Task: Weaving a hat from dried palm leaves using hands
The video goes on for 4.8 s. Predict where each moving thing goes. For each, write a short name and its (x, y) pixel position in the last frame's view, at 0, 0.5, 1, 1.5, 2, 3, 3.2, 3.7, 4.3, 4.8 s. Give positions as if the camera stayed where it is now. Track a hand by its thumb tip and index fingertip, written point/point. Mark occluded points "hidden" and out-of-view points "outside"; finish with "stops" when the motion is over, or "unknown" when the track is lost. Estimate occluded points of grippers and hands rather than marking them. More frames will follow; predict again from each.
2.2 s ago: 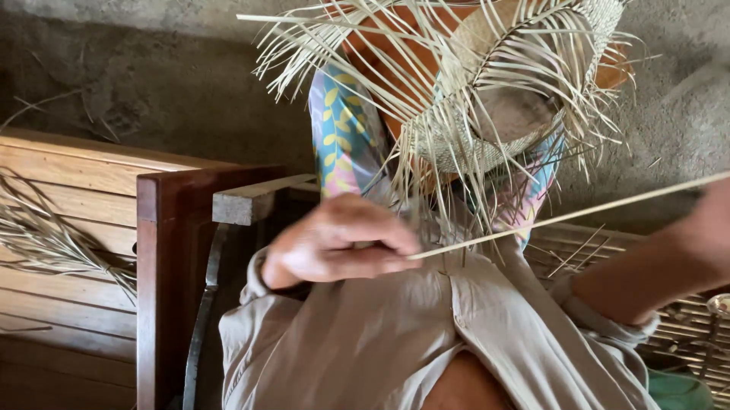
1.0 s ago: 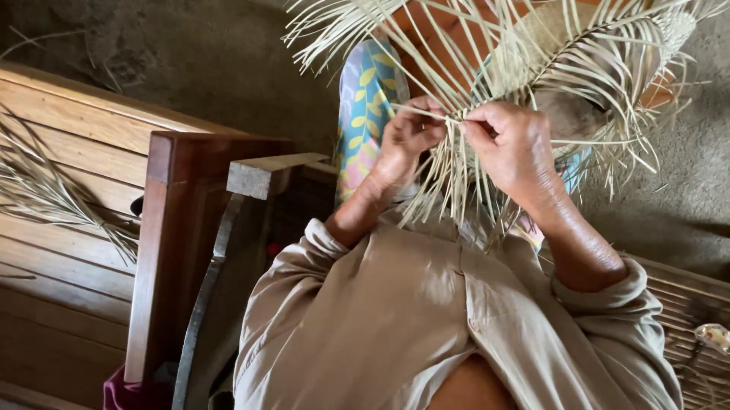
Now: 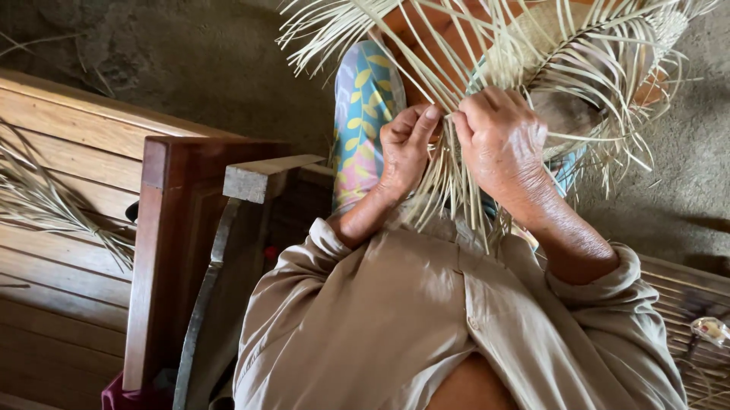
partly woven palm-leaf hat: (536, 85) (550, 84) (557, 82) stops
left hand: (440, 108)/(444, 118) (440, 117)/(440, 120) (436, 116)/(437, 116) (442, 126)/(435, 125) (442, 124)/(439, 117) (449, 112)/(446, 126) (452, 120)/(442, 130) (458, 113)/(453, 120) (463, 116)/(452, 122) (459, 110)/(453, 119)
right hand: (459, 113)/(467, 114) (623, 23)/(642, 36) (495, 125)/(534, 110) (441, 110)/(444, 109) (435, 122)/(440, 111) (460, 123)/(458, 120) (466, 123)/(462, 123) (458, 106)/(460, 108) (459, 94)/(465, 101) (478, 114)/(474, 110)

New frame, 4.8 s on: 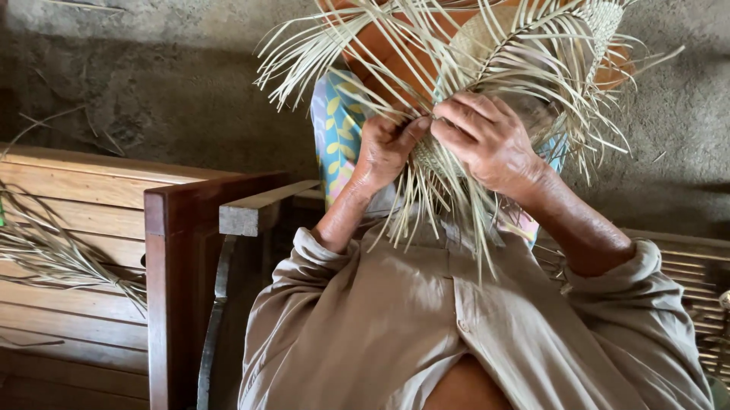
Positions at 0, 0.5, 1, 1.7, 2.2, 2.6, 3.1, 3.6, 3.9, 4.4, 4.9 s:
left hand: (422, 124)/(418, 132) (430, 119)/(433, 119) (427, 123)/(428, 120) (442, 116)/(439, 117) (442, 119)/(443, 110) (441, 116)/(439, 107) (444, 113)/(445, 113) (450, 110)/(448, 107) (450, 103)/(433, 121) (451, 100)/(438, 117) (455, 99)/(448, 100)
right hand: (435, 126)/(430, 123) (439, 117)/(438, 118) (434, 108)/(434, 109) (450, 108)/(447, 114) (445, 107)/(441, 106) (441, 102)/(438, 109) (451, 117)/(448, 120) (445, 94)/(455, 98) (454, 99)/(470, 105) (463, 114)/(459, 115) (474, 167)/(470, 164)

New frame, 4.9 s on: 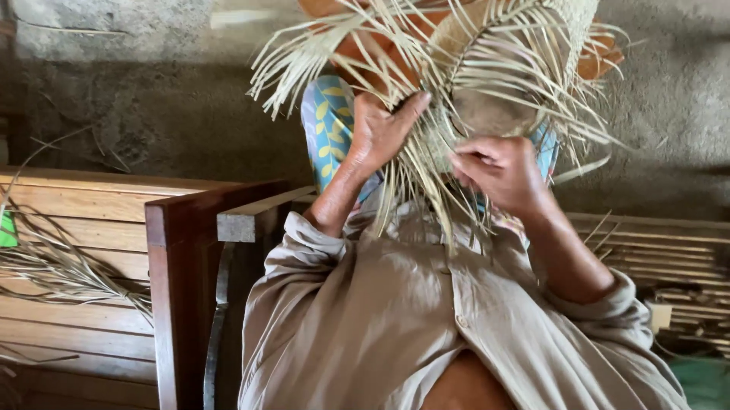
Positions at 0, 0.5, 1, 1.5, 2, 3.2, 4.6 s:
partly woven palm-leaf hat: (488, 80) (490, 81) (488, 82) (489, 83) (486, 81) (467, 80) (476, 83)
left hand: (430, 93)/(425, 95) (426, 96)/(423, 87) (427, 99)/(421, 99) (425, 107)/(412, 106) (405, 96)/(405, 109) (362, 142)/(358, 148) (387, 129)/(388, 134)
right hand: (456, 160)/(453, 156) (529, 272)/(519, 262) (499, 199)/(504, 201) (516, 216)/(521, 210) (406, 195)/(405, 194) (400, 132)/(408, 139) (424, 122)/(437, 120)

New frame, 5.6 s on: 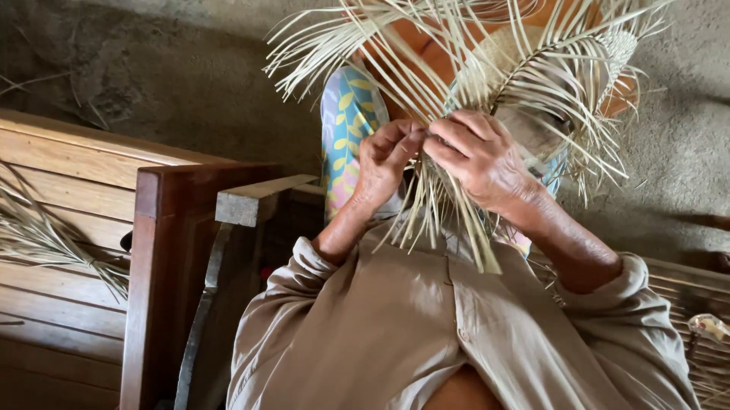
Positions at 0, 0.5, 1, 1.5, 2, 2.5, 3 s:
left hand: (419, 134)/(422, 142) (417, 134)/(415, 143) (435, 133)/(425, 136) (432, 132)/(421, 139) (436, 126)/(426, 146) (455, 133)/(441, 135) (439, 112)/(441, 108)
right hand: (430, 145)/(427, 141) (430, 125)/(429, 129) (429, 120)/(422, 113) (437, 131)/(435, 128) (445, 141)/(455, 131) (451, 159)/(458, 141) (493, 208)/(486, 206)

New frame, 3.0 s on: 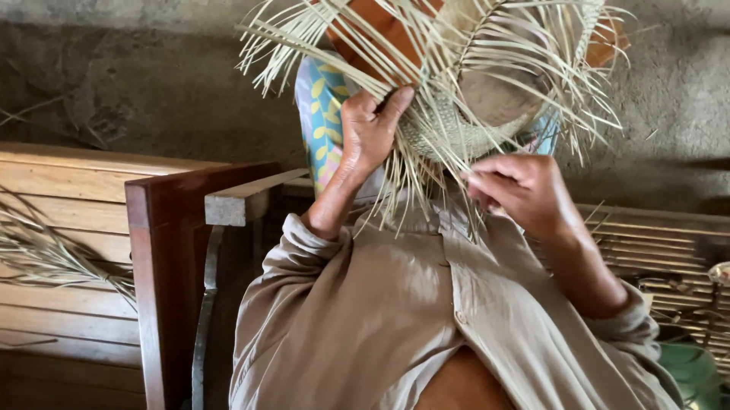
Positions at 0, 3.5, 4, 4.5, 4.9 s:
right hand: (470, 180)/(463, 179) (513, 166)/(512, 159) (515, 176)/(510, 165) (537, 138)/(539, 123) (442, 131)/(473, 91)

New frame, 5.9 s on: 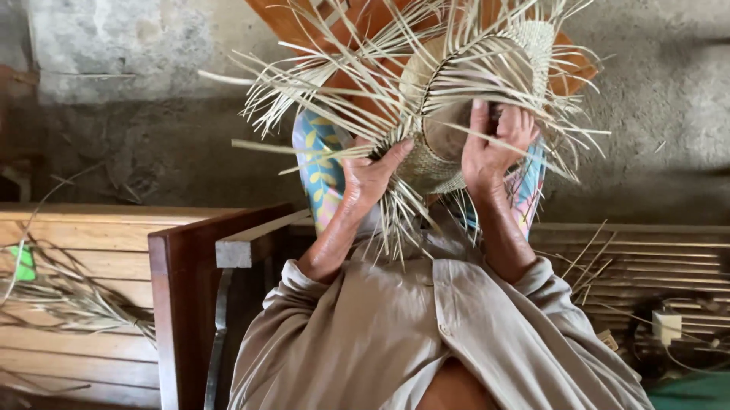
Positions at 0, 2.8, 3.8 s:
left hand: (417, 151)/(401, 125) (421, 160)/(407, 131) (416, 152)/(406, 146)

